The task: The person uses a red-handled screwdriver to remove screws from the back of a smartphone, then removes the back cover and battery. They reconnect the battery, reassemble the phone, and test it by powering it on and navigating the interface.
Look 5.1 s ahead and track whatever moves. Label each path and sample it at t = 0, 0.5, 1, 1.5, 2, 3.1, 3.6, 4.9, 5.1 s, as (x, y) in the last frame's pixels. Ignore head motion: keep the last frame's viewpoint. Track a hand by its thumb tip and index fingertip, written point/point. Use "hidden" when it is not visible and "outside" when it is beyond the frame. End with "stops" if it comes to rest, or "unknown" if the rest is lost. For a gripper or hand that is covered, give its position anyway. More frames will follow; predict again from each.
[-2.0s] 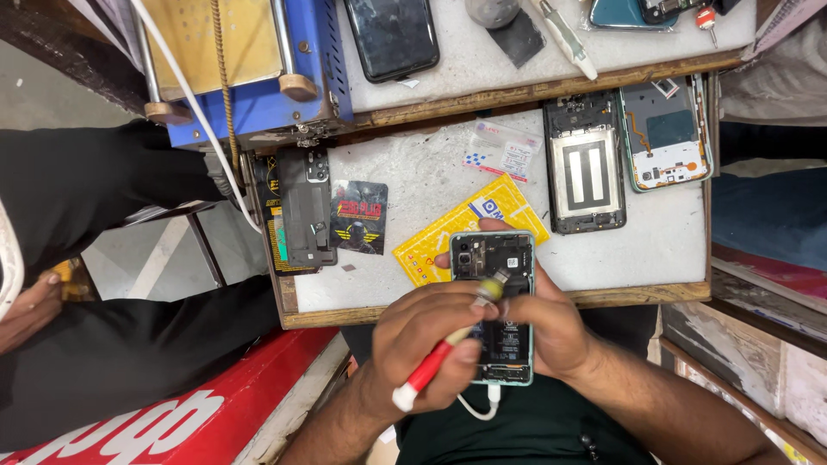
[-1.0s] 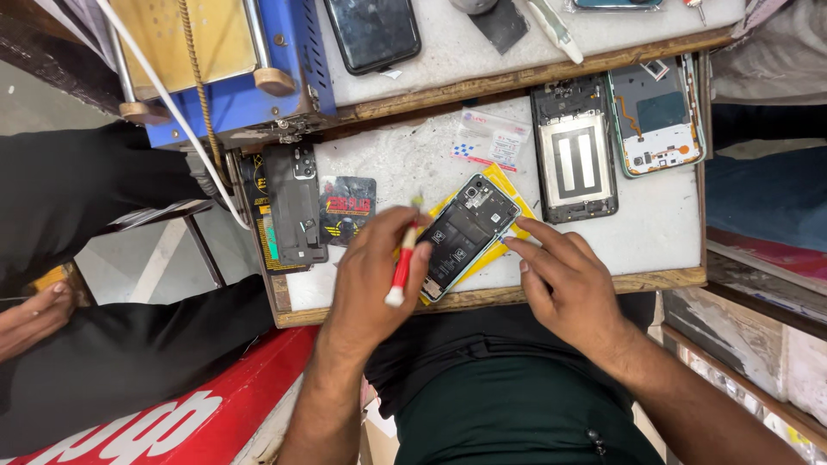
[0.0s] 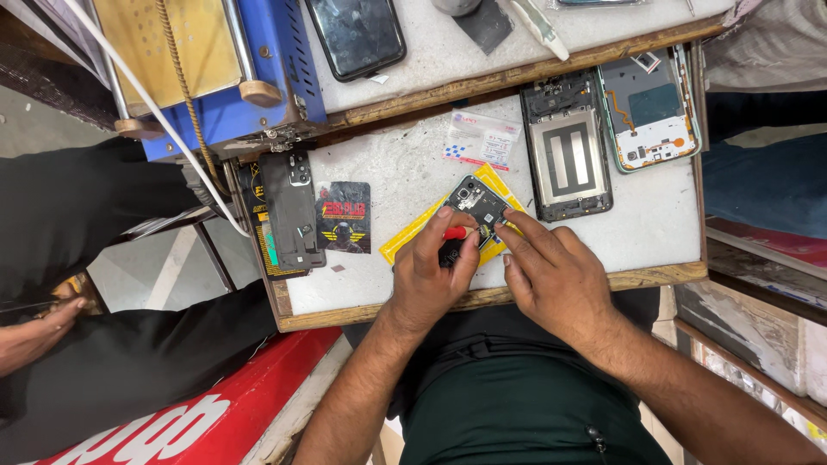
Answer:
red-handled screwdriver: (461, 232) (467, 236) (504, 246) (422, 229) (356, 216) (314, 216) (318, 224) (449, 188) (450, 188)
left hand: (474, 234)/(444, 208) (481, 234)/(453, 213) (507, 270)/(537, 252) (501, 247)/(535, 230) (376, 219)/(318, 187) (326, 214)/(269, 197) (340, 223)/(273, 199) (466, 197)/(423, 151) (466, 197)/(423, 151)
right hand: (509, 263)/(500, 226) (509, 262)/(502, 228) (512, 257)/(510, 226) (511, 255)/(508, 224) (509, 250)/(499, 214) (520, 248)/(512, 234) (519, 251)/(511, 238) (508, 255)/(501, 227) (508, 254)/(501, 226)

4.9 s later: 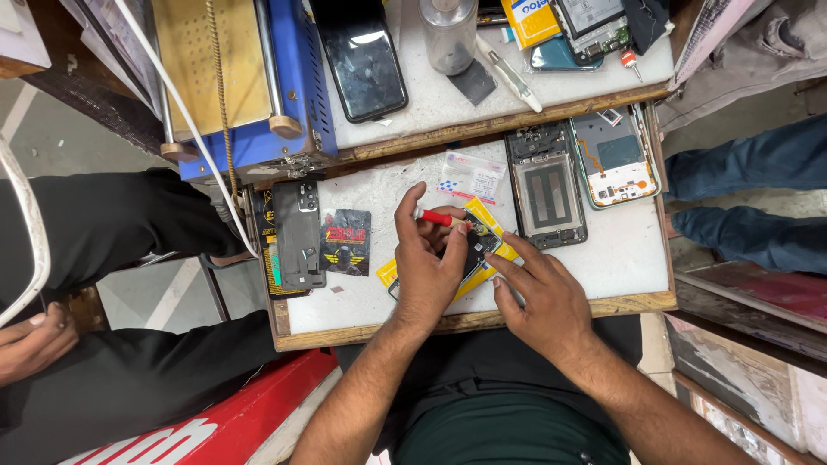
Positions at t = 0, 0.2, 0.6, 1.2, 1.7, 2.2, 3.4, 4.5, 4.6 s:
red-handled screwdriver: (445, 220) (445, 219) (446, 219) hidden hidden hidden hidden (328, 231) (326, 231)
left hand: (459, 228)/(422, 186) (459, 228)/(422, 186) (460, 228)/(426, 185) (513, 253)/(547, 218) (508, 242)/(538, 202) (504, 246)/(540, 209) (503, 246)/(536, 208) (344, 230)/(297, 209) (342, 230)/(294, 209)
right hand: (498, 283)/(491, 257) (498, 282)/(491, 256) (498, 283)/(491, 255) (505, 282)/(506, 254) (505, 279)/(506, 251) (504, 274)/(506, 249) (506, 274)/(506, 251) (505, 277)/(496, 261) (505, 278)/(496, 263)

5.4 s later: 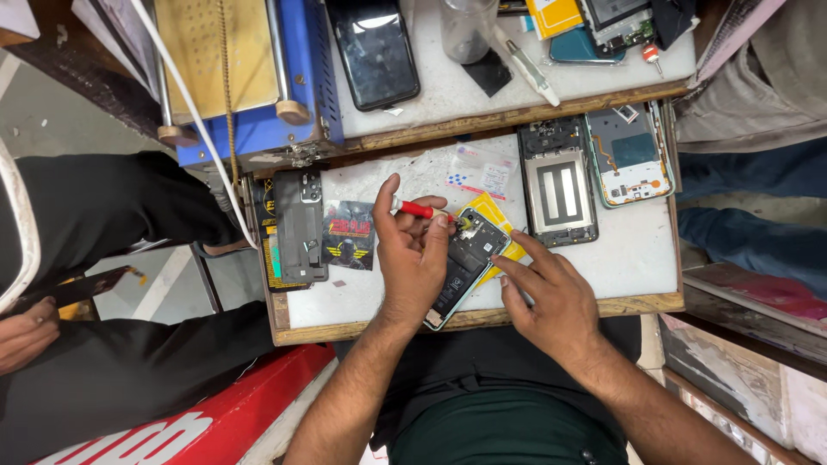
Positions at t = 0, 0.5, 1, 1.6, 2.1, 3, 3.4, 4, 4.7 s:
red-handled screwdriver: (425, 212) (419, 212) (422, 210) hidden hidden hidden hidden hidden (317, 234)
left hand: (438, 221)/(397, 179) (433, 220)/(390, 181) (440, 218)/(396, 181) (474, 231)/(496, 200) (478, 226)/(500, 193) (473, 233)/(503, 199) (473, 237)/(503, 210) (473, 219)/(482, 183) (337, 233)/(281, 202)
right hand: (506, 283)/(497, 259) (508, 284)/(499, 262) (507, 282)/(498, 262) (509, 280)/(499, 259) (507, 278)/(499, 258) (507, 277)/(500, 255) (507, 277)/(500, 255) (507, 277)/(498, 255) (533, 288)/(516, 283)

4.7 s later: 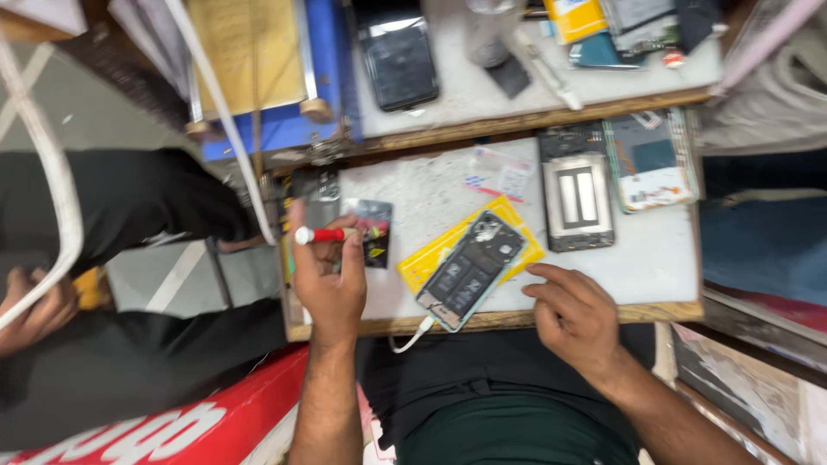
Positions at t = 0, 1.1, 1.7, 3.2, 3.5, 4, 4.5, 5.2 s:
red-handled screwdriver: (335, 235) (343, 185) (426, 139) (504, 262) (508, 260) (503, 256) (525, 273) (363, 273)
left hand: (354, 235)/(301, 202) (359, 182)/(352, 171) (442, 150)/(407, 104) (517, 271)/(485, 230) (519, 269)/(492, 233) (522, 264)/(487, 226) (532, 275)/(518, 259) (385, 269)/(330, 260)
right hand: (548, 296)/(532, 290) (545, 292)/(528, 286) (542, 291)/(528, 285) (530, 275)/(532, 265) (528, 271)/(530, 262) (529, 268)/(532, 262) (534, 269)/(537, 258) (512, 281)/(506, 254)

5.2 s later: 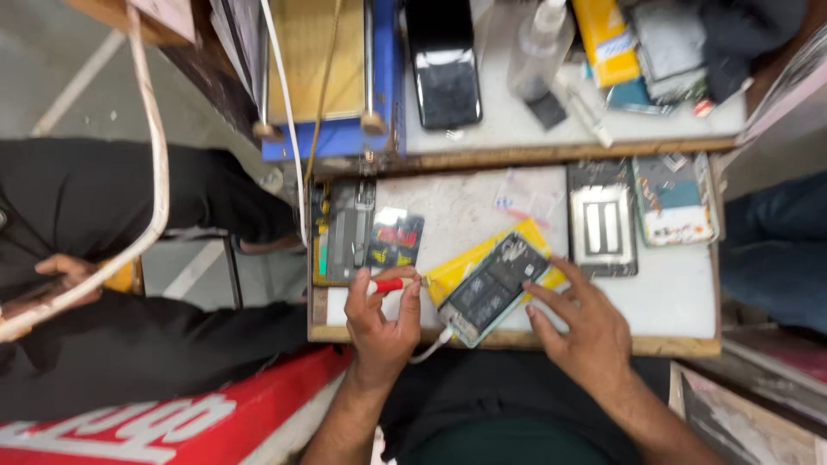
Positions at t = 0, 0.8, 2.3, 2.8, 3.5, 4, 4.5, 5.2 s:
red-handled screwdriver: (394, 284) (390, 308) (478, 240) (472, 243) (500, 242) (502, 238) hidden hidden
left hand: (413, 283)/(367, 268) (410, 309)/(362, 294) (491, 245)/(467, 220) (486, 249)/(463, 223) (510, 250)/(493, 222) (511, 247)/(499, 217) (518, 253)/(543, 223) (527, 241)/(551, 206)
right hand: (533, 308)/(530, 281) (533, 329)/(527, 317) (526, 320)/(523, 294) (527, 321)/(522, 297) (529, 318)/(523, 297) (529, 319)/(523, 297) (531, 317)/(523, 295) (534, 311)/(526, 290)

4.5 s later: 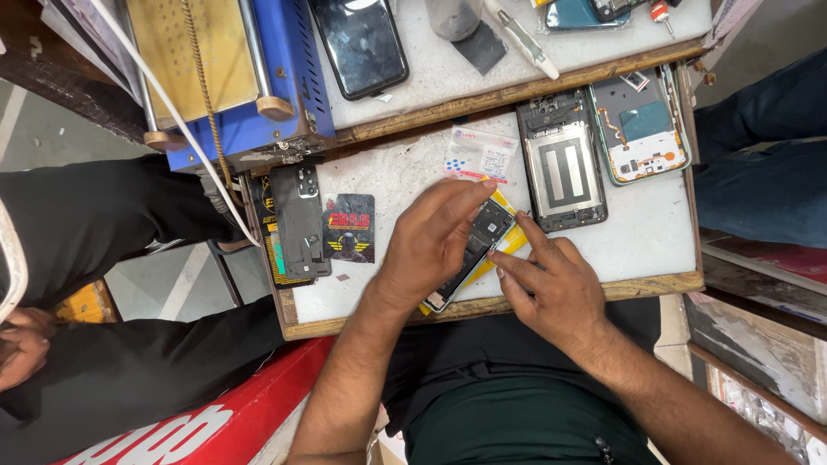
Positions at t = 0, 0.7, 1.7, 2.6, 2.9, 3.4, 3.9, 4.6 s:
red-handled screwdriver: hidden hidden hidden (447, 162) (425, 146) (400, 149) stops
mint-edged smartphone with exposed battery: (470, 249) (470, 249) (470, 249) (470, 249) (470, 249) (462, 242) (466, 235) (481, 273)
left hand: (472, 215)/(487, 181) (477, 201)/(492, 160) (475, 189)/(489, 153) (456, 176)/(447, 131) (405, 153)/(423, 132) (445, 277)/(421, 233) (462, 280)/(428, 210) (463, 306)/(458, 282)
right hand: (504, 275)/(492, 254) (506, 267)/(494, 248) (504, 261)/(494, 242) (505, 263)/(495, 244) (509, 265)/(499, 247) (528, 279)/(509, 275) (510, 285)/(490, 274) (517, 270)/(505, 244)

